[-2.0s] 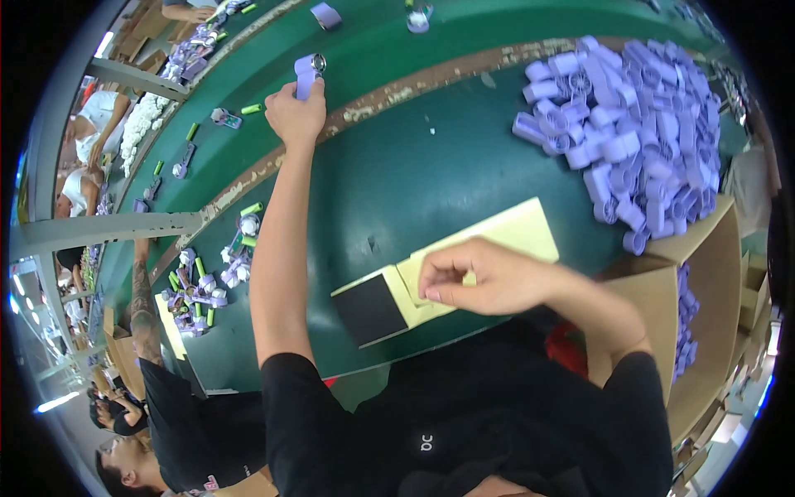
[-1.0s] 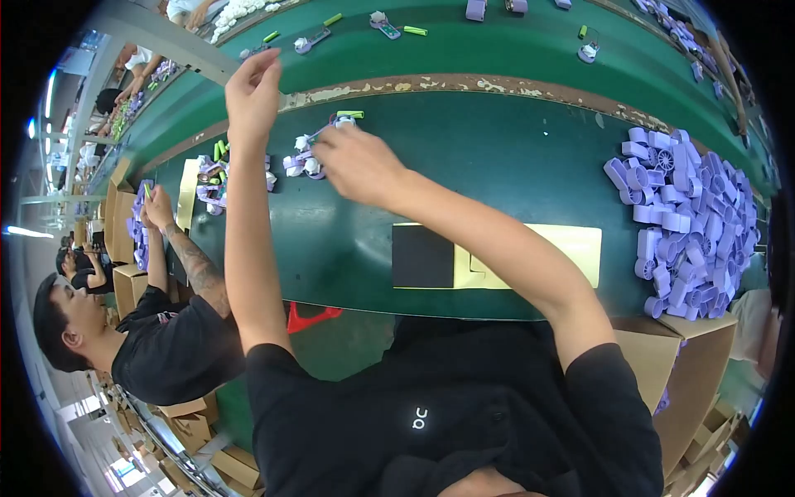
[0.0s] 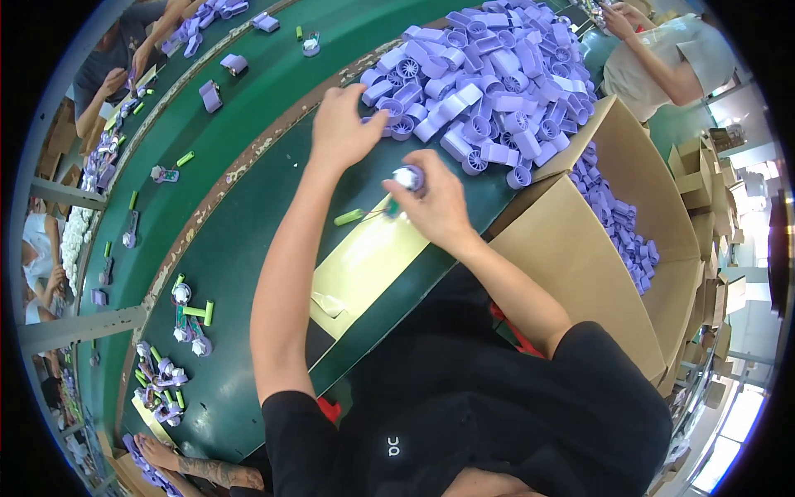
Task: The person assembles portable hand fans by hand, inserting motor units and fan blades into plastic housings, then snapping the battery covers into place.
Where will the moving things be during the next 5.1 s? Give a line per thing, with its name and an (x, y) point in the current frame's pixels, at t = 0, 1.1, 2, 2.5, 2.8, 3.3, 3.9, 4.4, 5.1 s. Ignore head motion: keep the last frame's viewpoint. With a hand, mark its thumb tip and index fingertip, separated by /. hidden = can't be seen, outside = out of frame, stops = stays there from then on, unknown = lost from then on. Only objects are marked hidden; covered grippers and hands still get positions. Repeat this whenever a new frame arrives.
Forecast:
fan motor unit with cover and green battery: (401, 190) (456, 193) (368, 201) (361, 191) (351, 200) (347, 207) (350, 213) (354, 210) (339, 208)
purple plastic fan housing: (388, 125) (274, 251) (336, 240) (339, 242) (337, 242) (333, 243) (323, 247) stops
left hand: (378, 116)/(363, 91) (252, 256)/(268, 239) (296, 252)/(334, 214) (314, 258)/(334, 220) (341, 263)/(331, 216) (342, 265)/(308, 224) (310, 258)/(309, 223) (304, 262)/(307, 221) (324, 263)/(308, 220)
right hand: (388, 185)/(407, 162) (470, 206)/(466, 182) (393, 181)/(351, 176) (386, 175)/(344, 160) (377, 183)/(336, 170) (372, 192)/(333, 177) (366, 211)/(333, 185) (366, 209)/(332, 182) (357, 202)/(323, 180)

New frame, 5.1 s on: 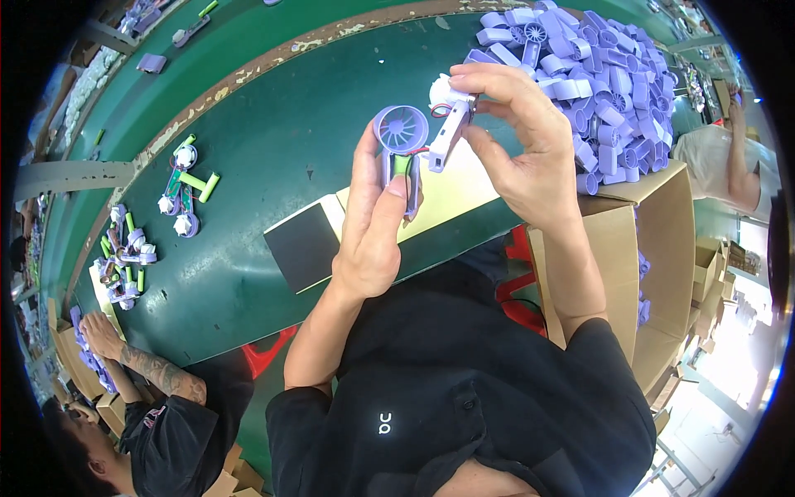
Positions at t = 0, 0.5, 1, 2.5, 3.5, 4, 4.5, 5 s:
fan motor unit with cover and green battery: (451, 121) (445, 120) (461, 136) (325, 125) (317, 129) (335, 132) hidden hidden
purple plastic fan housing: (400, 155) (397, 155) (411, 158) (288, 129) (290, 143) (305, 146) (350, 145) (367, 147)
small black foam pad: hidden hidden hidden hidden (343, 265) (376, 216) (364, 181) (377, 175)
left hand: (397, 173)/(389, 120) (397, 179)/(379, 122) (396, 177)/(401, 124) (303, 160)/(309, 125) (302, 167)/(269, 125) (315, 172)/(285, 120) (356, 181)/(316, 113) (375, 185)/(335, 118)
right hand: (467, 124)/(457, 81) (466, 127)/(455, 86) (474, 156)/(467, 116) (412, 195)/(403, 179) (352, 268)/(353, 260) (386, 222)/(394, 214) (390, 173)/(395, 163) (408, 161)/(412, 157)

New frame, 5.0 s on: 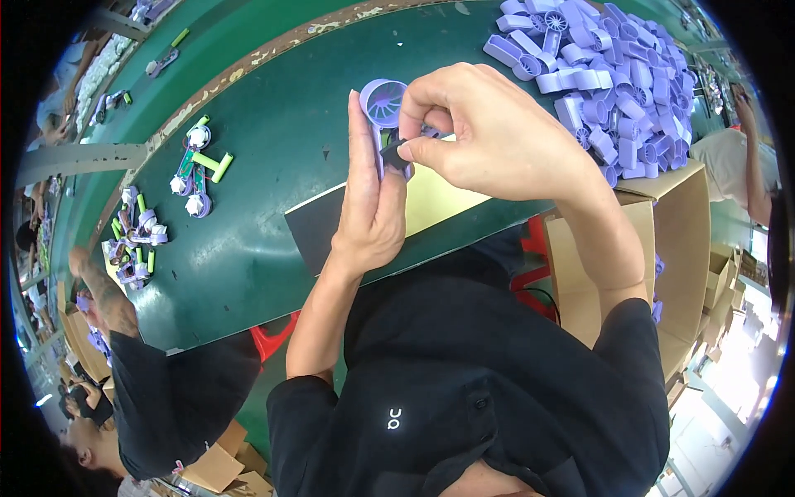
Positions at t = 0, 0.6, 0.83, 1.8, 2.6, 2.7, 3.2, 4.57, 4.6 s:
purple plastic fan housing: (385, 127) (384, 124) (384, 125) (367, 129) (391, 145) (392, 146) stops
left hand: (392, 165)/(352, 97) (392, 162)/(351, 91) (394, 169)/(351, 99) (383, 152)/(347, 103) (394, 183)/(361, 116) (391, 175)/(363, 112) (394, 166)/(375, 111) (381, 153)/(378, 110) (383, 153)/(379, 109)
right hand: (427, 141)/(432, 138) (438, 145)/(435, 146) (433, 141)/(427, 140) (385, 146)/(384, 141) (428, 132)/(437, 99) (412, 158)/(419, 114) (397, 156)/(402, 116) (452, 144)/(442, 103) (451, 150)/(440, 107)

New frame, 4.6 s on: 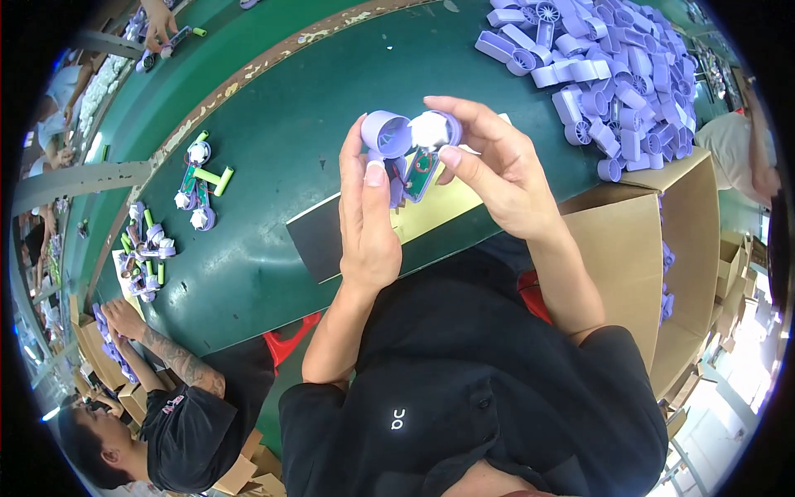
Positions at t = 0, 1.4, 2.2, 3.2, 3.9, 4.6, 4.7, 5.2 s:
fan motor unit with cover and green battery: (426, 153) (429, 146) (427, 175) (361, 135) (343, 111) (220, 6) (224, 5) outside
purple plastic fan housing: (388, 157) (397, 153) (407, 166) (363, 139) (344, 115) (210, 11) (215, 9) outside
left hand: (371, 163)/(368, 118) (419, 184)/(379, 110) (424, 191)/(401, 123) (377, 152)/(382, 133) (339, 121)/(348, 105) (225, 8)/(210, 25) (232, 2)/(207, 21) (167, 125)/(164, 110)
right hand: (440, 155)/(427, 111) (425, 143)/(418, 120) (427, 134)/(412, 109) (483, 94)/(452, 103) (429, 118)/(425, 129) (373, 215)/(374, 199) (379, 216)/(381, 199) (415, 211)/(396, 173)

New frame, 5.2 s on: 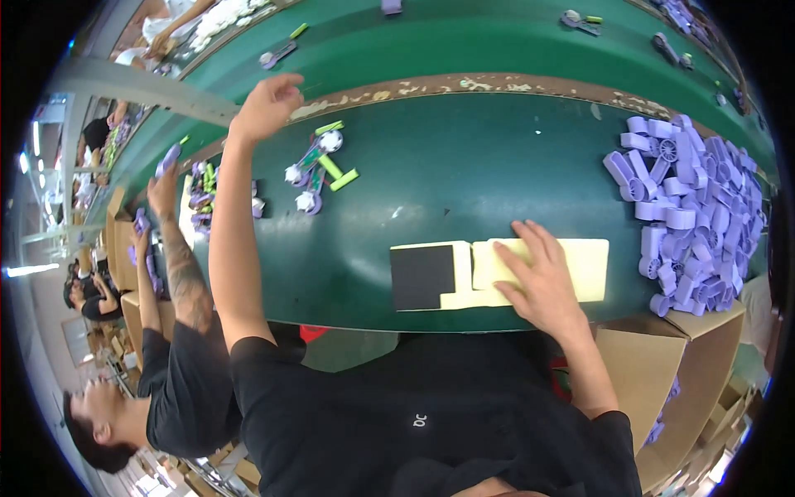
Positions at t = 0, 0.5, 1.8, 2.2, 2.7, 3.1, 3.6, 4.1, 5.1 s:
fan motor unit with cover and green battery: (304, 164) (305, 160) (609, 264) (605, 282) (618, 267) (609, 279) (603, 252) (591, 248) (611, 259)
purple plastic fan housing: (624, 176) (624, 176) (624, 179) (598, 171) (501, 213) (539, 232) (552, 240) (545, 237) (549, 227)
left hand: (297, 96)/(296, 79) (297, 177)/(293, 154) (608, 178)/(620, 159) (588, 186)/(588, 165) (522, 227)/(527, 194) (516, 210)/(536, 191) (542, 248)/(560, 206) (533, 260)/(551, 198) (531, 253)/(560, 201)
right hand: (499, 284)/(499, 247) (489, 276)/(493, 246) (603, 280)/(606, 263) (607, 296)/(611, 273) (614, 292)/(624, 260) (613, 307)/(620, 268) (609, 277)/(610, 245) (600, 267)/(602, 235) (614, 279)/(619, 247)

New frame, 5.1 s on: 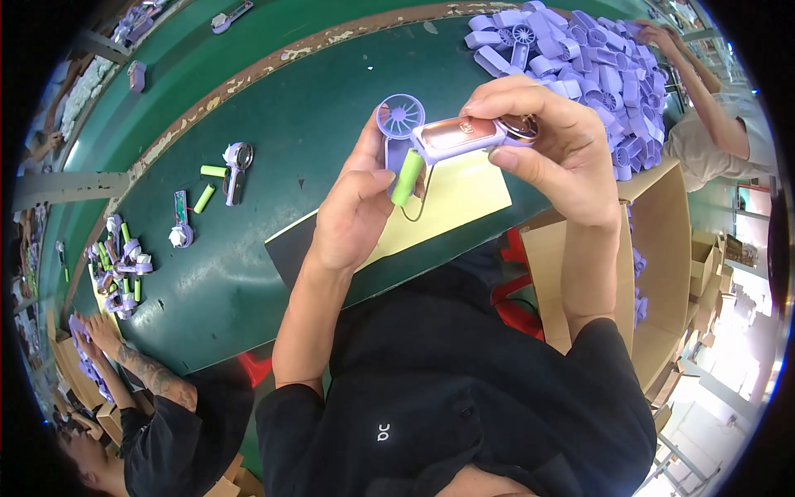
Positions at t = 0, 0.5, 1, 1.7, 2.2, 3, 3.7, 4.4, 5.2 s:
fan motor unit with cover and green battery: (475, 134) (463, 112) (438, 118) (458, 138) (425, 150) (455, 155) (310, 147) (314, 160) hidden
purple plastic fan housing: (400, 140) (403, 142) (403, 144) (390, 140) (392, 145) (408, 155) (284, 164) (290, 172) (362, 161)
small black foam pad: hidden hidden hidden hidden hidden hidden hidden (329, 255) (367, 188)
left hand: (383, 172)/(405, 113) (406, 178)/(406, 102) (405, 173)/(408, 110) (393, 153)/(405, 121) (388, 149)/(413, 132) (404, 187)/(380, 124) (292, 180)/(298, 152) (300, 184)/(301, 154) (364, 194)/(339, 134)
right hand: (491, 155)/(474, 114) (483, 129)/(462, 92) (463, 131)/(437, 97) (467, 159)/(451, 115) (435, 172)/(419, 131) (428, 158)/(437, 147) (355, 265)/(347, 250) (340, 260)/(344, 252) (385, 184)/(393, 177)

